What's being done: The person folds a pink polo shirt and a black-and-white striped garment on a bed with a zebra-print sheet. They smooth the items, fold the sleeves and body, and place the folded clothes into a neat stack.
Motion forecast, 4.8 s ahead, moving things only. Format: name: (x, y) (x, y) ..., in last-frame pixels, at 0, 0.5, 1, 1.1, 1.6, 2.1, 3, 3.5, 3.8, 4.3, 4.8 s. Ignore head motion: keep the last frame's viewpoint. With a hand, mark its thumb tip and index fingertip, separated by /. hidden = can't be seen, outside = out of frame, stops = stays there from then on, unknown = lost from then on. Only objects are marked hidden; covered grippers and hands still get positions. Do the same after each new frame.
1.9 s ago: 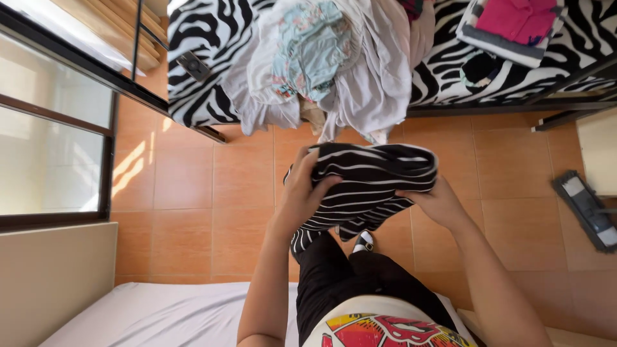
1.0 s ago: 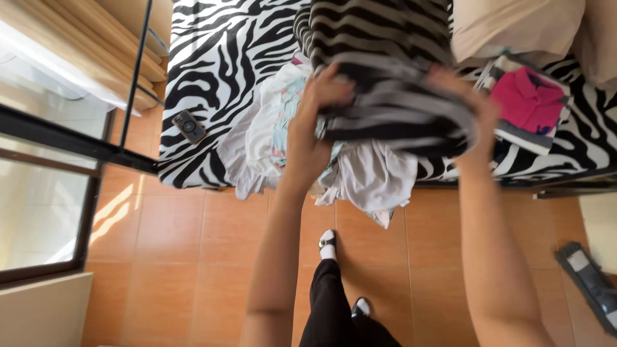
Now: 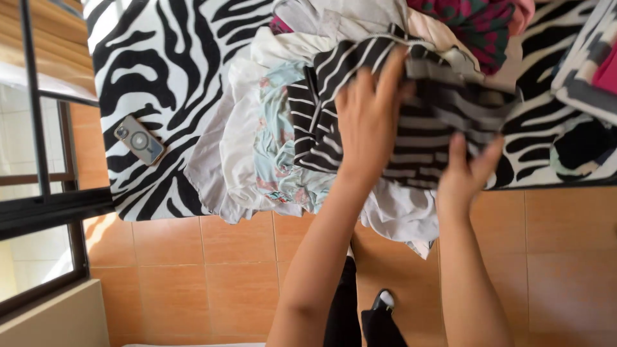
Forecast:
black-and-white striped garment: (405, 111) (391, 104) (393, 109) (400, 120) (581, 151) outside outside outside stops
left hand: (398, 98)/(398, 60) (352, 150)/(305, 133) (364, 133)/(324, 100) (376, 133)/(339, 90) (607, 118)/(566, 66) outside outside outside outside (529, 138)/(523, 112) (386, 191)/(372, 180)
right hand: (455, 142)/(488, 127) (434, 153)/(436, 151) (428, 158)/(427, 150) (446, 161)/(441, 151) outside outside outside outside (612, 119)/outside (550, 125)/(555, 109) (397, 189)/(394, 176)

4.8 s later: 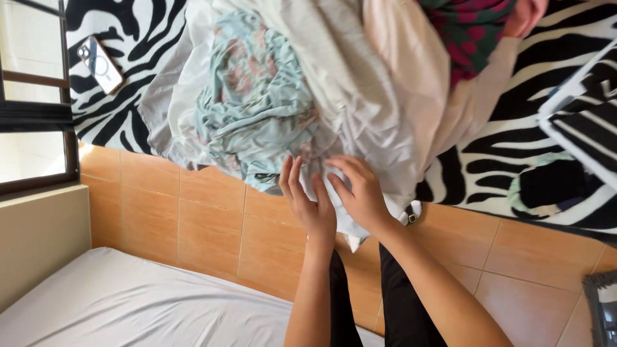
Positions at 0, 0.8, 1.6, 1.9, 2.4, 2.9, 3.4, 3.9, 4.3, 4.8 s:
light blue floral garment: (255, 101) (242, 328) outside outside outside outside outside outside outside outside
left hand: (314, 174)/(300, 158) outside/(235, 337) outside outside outside outside outside outside outside outside
right hand: (331, 174)/(331, 161) outside outside outside outside outside outside outside outside outside

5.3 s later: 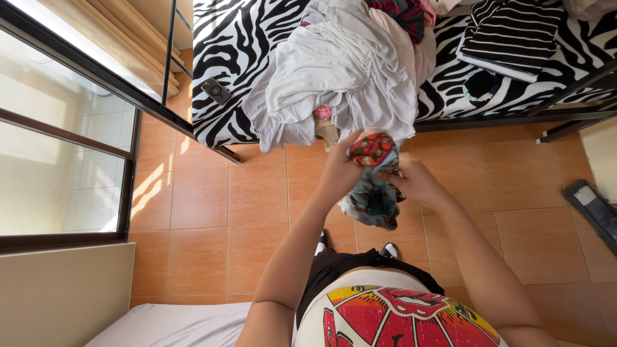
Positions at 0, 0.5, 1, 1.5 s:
light blue floral garment: (372, 178) (382, 179) (389, 170) (396, 166)
left hand: (368, 157)/(366, 134) (371, 158)/(375, 148) (374, 181)/(370, 169) (376, 165)/(367, 162)
right hand: (380, 178)/(378, 157) (399, 159)/(398, 139) (408, 142)/(402, 132) (420, 139)/(417, 133)

